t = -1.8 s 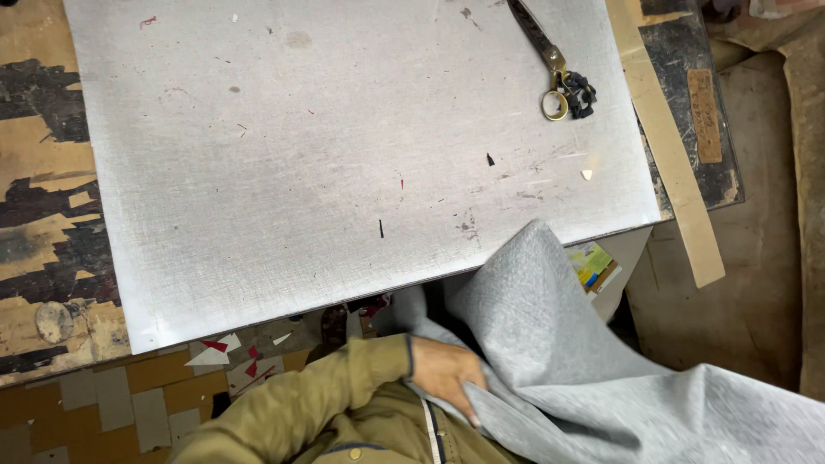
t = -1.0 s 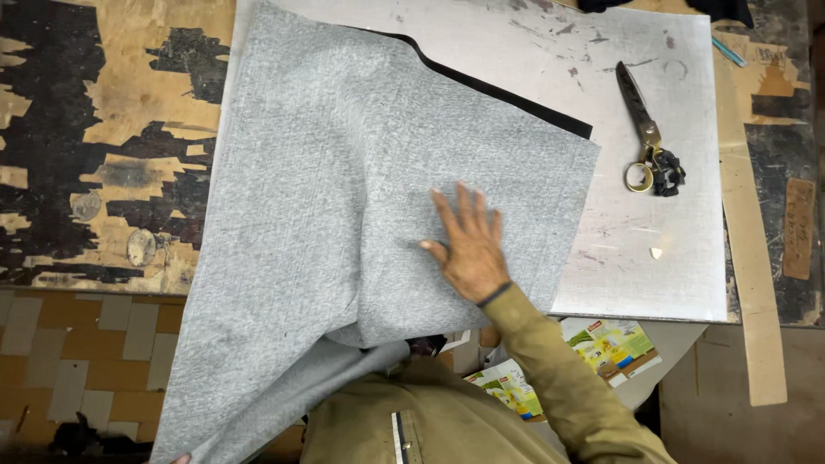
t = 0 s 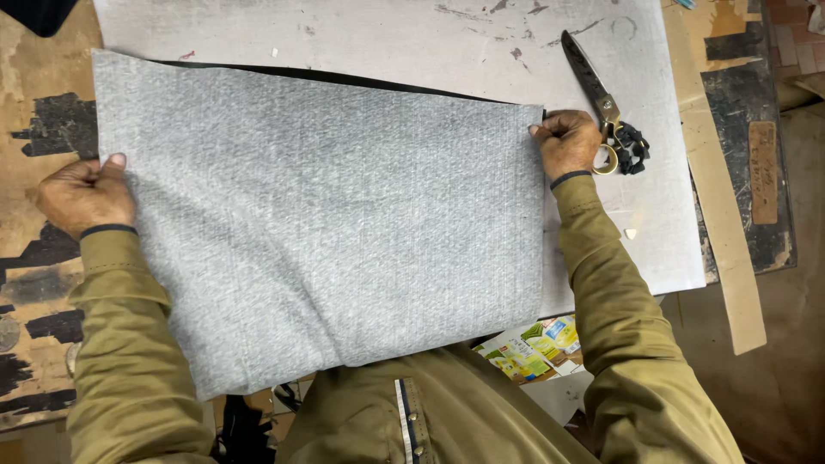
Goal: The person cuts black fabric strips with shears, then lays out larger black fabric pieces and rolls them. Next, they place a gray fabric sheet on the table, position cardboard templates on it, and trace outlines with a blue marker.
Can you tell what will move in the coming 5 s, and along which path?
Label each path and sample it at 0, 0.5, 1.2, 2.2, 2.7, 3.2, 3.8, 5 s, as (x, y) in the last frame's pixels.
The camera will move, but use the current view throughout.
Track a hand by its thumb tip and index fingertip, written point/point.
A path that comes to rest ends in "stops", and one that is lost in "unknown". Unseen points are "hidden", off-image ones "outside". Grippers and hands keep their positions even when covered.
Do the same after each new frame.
gray fabric sheet: (329, 219) (291, 213) outside (419, 333) (407, 283) (416, 377) (417, 250) (407, 299)
left hand: (118, 139)/(106, 146) (78, 245)/(51, 238) outside (91, 304)/(67, 299) (211, 223)/(193, 204) (109, 452)/(111, 440) (194, 168)/(171, 162) (62, 279)/(48, 260)
right hand: (525, 112)/(538, 107) (547, 107)/(552, 97) outside (633, 195)/(622, 182) (575, 239)/(584, 229) (741, 311)/(719, 319) (587, 146)/(604, 146) (782, 232)/(743, 235)

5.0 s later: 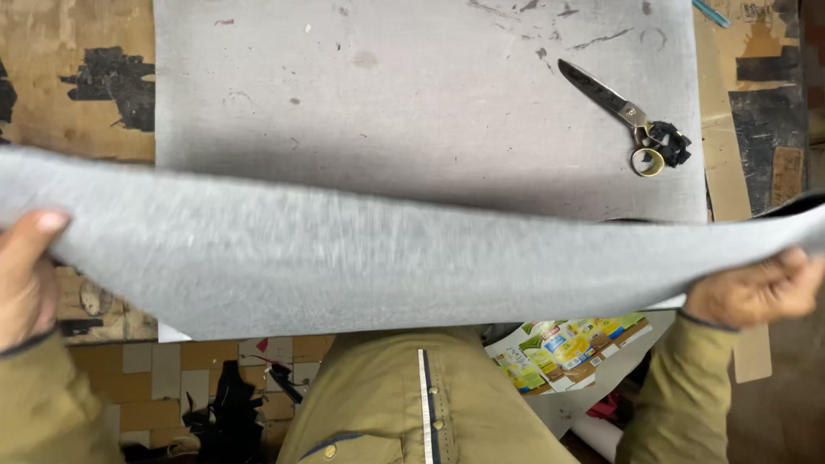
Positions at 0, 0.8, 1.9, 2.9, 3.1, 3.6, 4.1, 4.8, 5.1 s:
gray fabric sheet: (393, 264) (382, 227) (386, 238) (401, 220) stops
creased, slightly curved cardboard template: (724, 174) (724, 174) (724, 174) (724, 174) (724, 174) (724, 174) (734, 167) (748, 173) (765, 172)
left hand: (80, 210)/(70, 192) (189, 134)/(200, 140) (213, 139)/(192, 113) (249, 200)/(205, 165) (316, 234)/(261, 180) (304, 208)/(237, 159) (321, 202)/(249, 155) (321, 199)/(245, 145) (318, 198)/(245, 146)
right hand: (787, 249)/(748, 252) (582, 306)/(589, 303) (528, 181)/(568, 137) (518, 163)/(580, 106) (516, 164)/(580, 105) (550, 156)/(615, 115) (725, 196)/(764, 179) (769, 195)/(797, 178) (783, 189)/(803, 177)

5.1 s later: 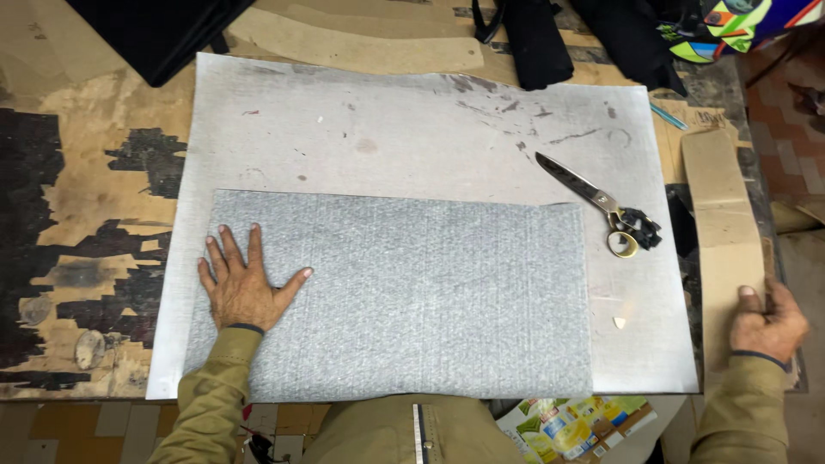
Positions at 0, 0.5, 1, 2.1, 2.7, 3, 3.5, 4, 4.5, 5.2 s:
creased, slightly curved cardboard template: (732, 264) (675, 205) (538, 166) stops
straight cardboard template: hidden hidden outside outside outside (504, 31) (345, 222) (377, 246) (387, 236) (387, 229)
left hand: (313, 271)/(254, 222) (309, 267)/(253, 222) (307, 262)/(251, 219) (213, 2)/outside (214, 2)/outside (228, 9)/outside (145, 231)/(161, 220) (216, 256)/(189, 229) (236, 259)/(211, 231) (229, 243)/(223, 215)
right hand: (746, 283)/(763, 272) (694, 244)/(697, 231) (517, 125)/(512, 102) outside outside (618, 53)/(618, 52) (566, 241)/(571, 234) (563, 271)/(568, 256) (576, 265)/(573, 246) (573, 260)/(573, 244)

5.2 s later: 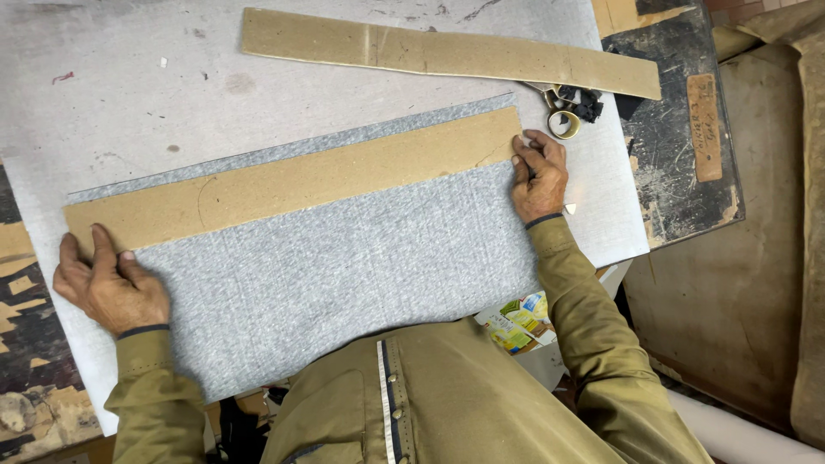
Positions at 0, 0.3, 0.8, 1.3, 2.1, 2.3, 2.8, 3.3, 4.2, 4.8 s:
straight cardboard template: (299, 182) (317, 176) (316, 177) (292, 181) (299, 182) (300, 183) (315, 178) (304, 181) (313, 185) (318, 176)
left hand: (119, 251)/(93, 221) (114, 244)/(90, 208) (118, 247)/(89, 210) (118, 251)/(104, 216) (122, 245)/(109, 214) (124, 243)/(109, 210) (118, 245)/(89, 206) (121, 251)/(98, 207) (142, 236)/(112, 223) (244, 193)/(97, 177)
right hand: (516, 154)/(513, 136) (516, 159)/(510, 137) (515, 158)/(506, 140) (511, 150)/(552, 101) (514, 158)/(558, 105) (515, 159)/(524, 121) (507, 156)/(496, 136) (512, 156)/(498, 127) (520, 163)/(518, 140) (499, 101)/(495, 38)

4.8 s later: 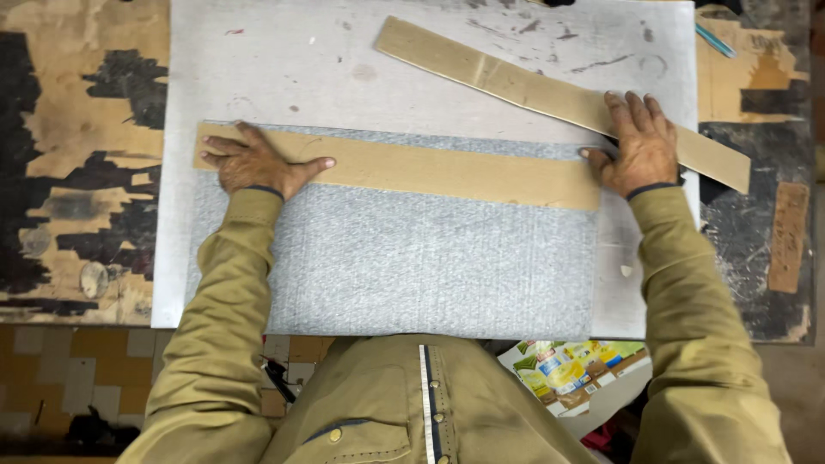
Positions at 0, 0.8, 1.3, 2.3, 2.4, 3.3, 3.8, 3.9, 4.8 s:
brass-handled shears: (628, 148) (628, 148) (628, 148) (628, 148) (628, 148) (628, 148) (628, 148) (620, 136) (747, 229)
creased, slightly curved cardboard template: (565, 101) (569, 70) stops
straight cardboard template: (400, 168) (402, 163) (388, 164) (394, 169) (390, 164) (395, 162) (385, 163) (385, 165) (372, 165)
blue pen-shaped utility cutter: (714, 40) (714, 40) (714, 40) (714, 40) (714, 40) (713, 24) (674, 126) (623, 135) (624, 215)
left hand: (336, 161)/(232, 112) (331, 159)/(223, 114) (318, 180)/(235, 127) (324, 180)/(228, 128) (324, 179)/(228, 128) (351, 164)/(247, 108) (342, 171)/(244, 116) (340, 174)/(241, 115) (331, 174)/(237, 122)
right hand: (584, 147)/(599, 91) (536, 202)/(554, 175) (553, 200)/(568, 177) (561, 205)/(586, 185) (561, 205)/(586, 186) (721, 6)/outside (641, 137)/(686, 106) (615, 147)/(642, 115) (636, 219)/(624, 208)

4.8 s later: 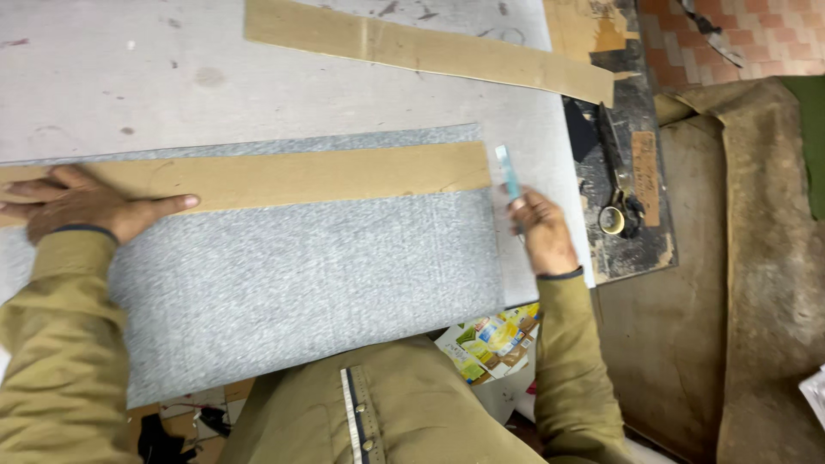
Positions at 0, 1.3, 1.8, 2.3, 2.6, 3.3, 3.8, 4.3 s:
straight cardboard template: (245, 180) (256, 178) (262, 179) (275, 178) (285, 180) (281, 178) (276, 181) (272, 181)
blue pen-shaped utility cutter: (512, 187) (298, 252) (316, 256) (523, 263) (597, 293) (575, 263) (545, 238) (684, 142)
left hand: (193, 201)/(43, 159) (185, 204)/(34, 164) (186, 202)/(42, 163) (185, 210)/(74, 191) (190, 207)/(146, 213) (181, 211)/(117, 213) (181, 208)/(34, 177) (186, 204)/(40, 178)
right hand: (518, 193)/(507, 183) (294, 275)/(279, 252) (313, 279)/(298, 257) (531, 243)/(503, 250) (563, 258)/(573, 270) (556, 260)/(570, 257) (533, 236)/(533, 232) (656, 155)/(676, 129)

